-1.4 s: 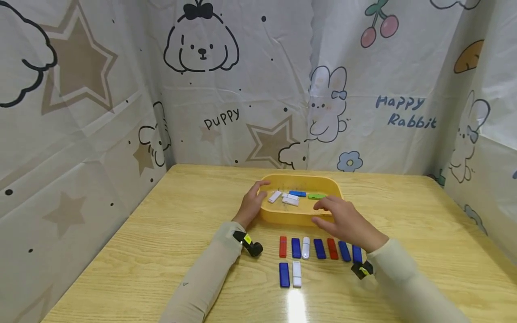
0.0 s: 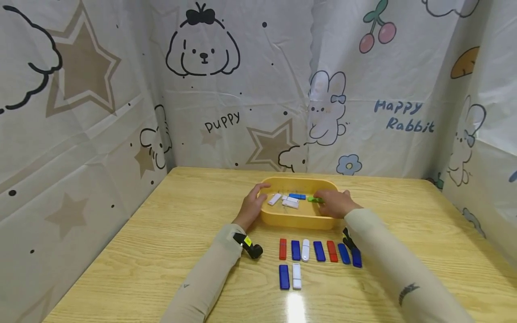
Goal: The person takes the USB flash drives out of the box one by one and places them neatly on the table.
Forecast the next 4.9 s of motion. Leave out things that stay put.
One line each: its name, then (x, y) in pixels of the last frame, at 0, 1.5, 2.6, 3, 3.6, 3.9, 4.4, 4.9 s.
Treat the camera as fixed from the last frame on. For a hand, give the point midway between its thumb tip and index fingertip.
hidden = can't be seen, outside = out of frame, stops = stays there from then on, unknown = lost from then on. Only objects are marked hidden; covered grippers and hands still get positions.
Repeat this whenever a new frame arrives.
green USB flash drive: (315, 200) (317, 209) (315, 200) (318, 211) (317, 233) (314, 245) (309, 265) (310, 276)
right hand: (309, 202) (309, 208) (308, 200) (310, 211) (309, 234) (307, 245) (304, 264) (302, 277)

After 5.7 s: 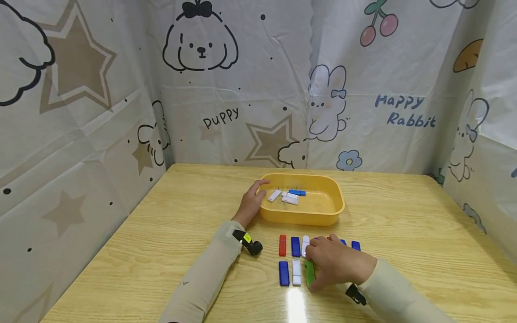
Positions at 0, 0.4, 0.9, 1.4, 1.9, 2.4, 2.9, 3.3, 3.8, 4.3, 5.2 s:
right hand: (301, 273) (302, 273) (302, 273) (303, 261) (292, 213) (286, 197) (283, 198) (282, 200) (284, 203) (286, 206) (287, 192)

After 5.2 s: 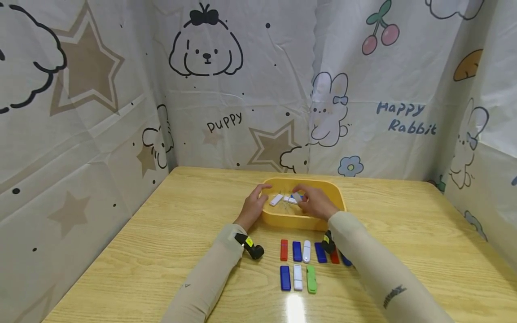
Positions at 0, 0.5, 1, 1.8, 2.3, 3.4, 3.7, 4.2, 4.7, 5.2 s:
white USB flash drive: (299, 197) (306, 191) (316, 215) (325, 264) (325, 277) stops
right hand: (289, 196) (298, 191) (307, 216) (315, 261) (313, 275) (316, 277) (316, 278) (309, 253) (298, 211) (296, 198)

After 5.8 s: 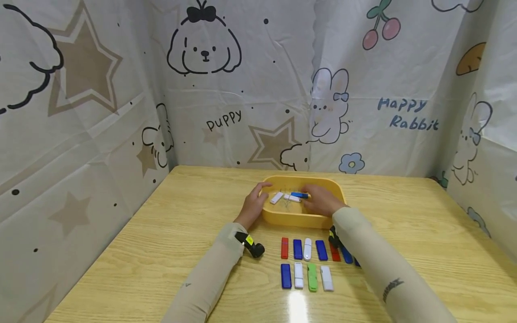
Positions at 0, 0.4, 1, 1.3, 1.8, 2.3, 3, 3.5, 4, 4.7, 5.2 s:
light blue USB flash drive: (300, 195) (301, 197) (304, 201) (303, 204) (305, 203) (304, 201) (306, 198) (315, 216) (330, 242) (335, 269) (338, 273)
right hand: (294, 196) (295, 199) (295, 202) (294, 203) (295, 205) (296, 204) (297, 201) (305, 219) (319, 243) (325, 270) (329, 274)

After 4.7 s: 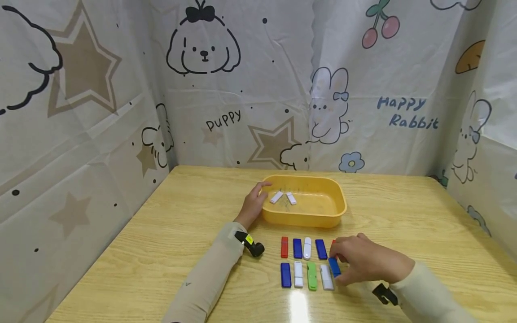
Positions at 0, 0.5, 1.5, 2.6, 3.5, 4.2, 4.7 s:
right hand: (325, 269) (328, 273) (328, 273) (300, 213) (286, 194) (283, 199) (284, 200)

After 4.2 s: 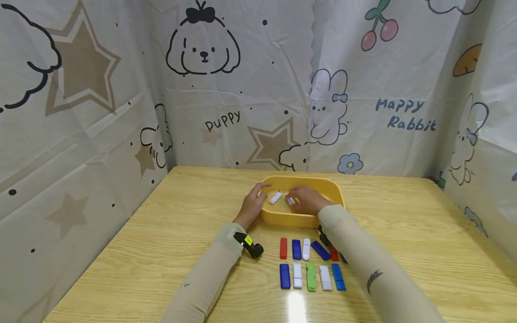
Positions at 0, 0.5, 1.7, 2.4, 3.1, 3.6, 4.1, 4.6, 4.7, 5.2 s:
white USB flash drive: (290, 200) (292, 201) (292, 197) (311, 203) (333, 241) (349, 265) (349, 277) (348, 278) (348, 278) (351, 283)
right hand: (282, 200) (284, 201) (281, 196) (299, 208) (321, 245) (337, 271) (341, 279) (342, 277) (341, 276) (318, 259)

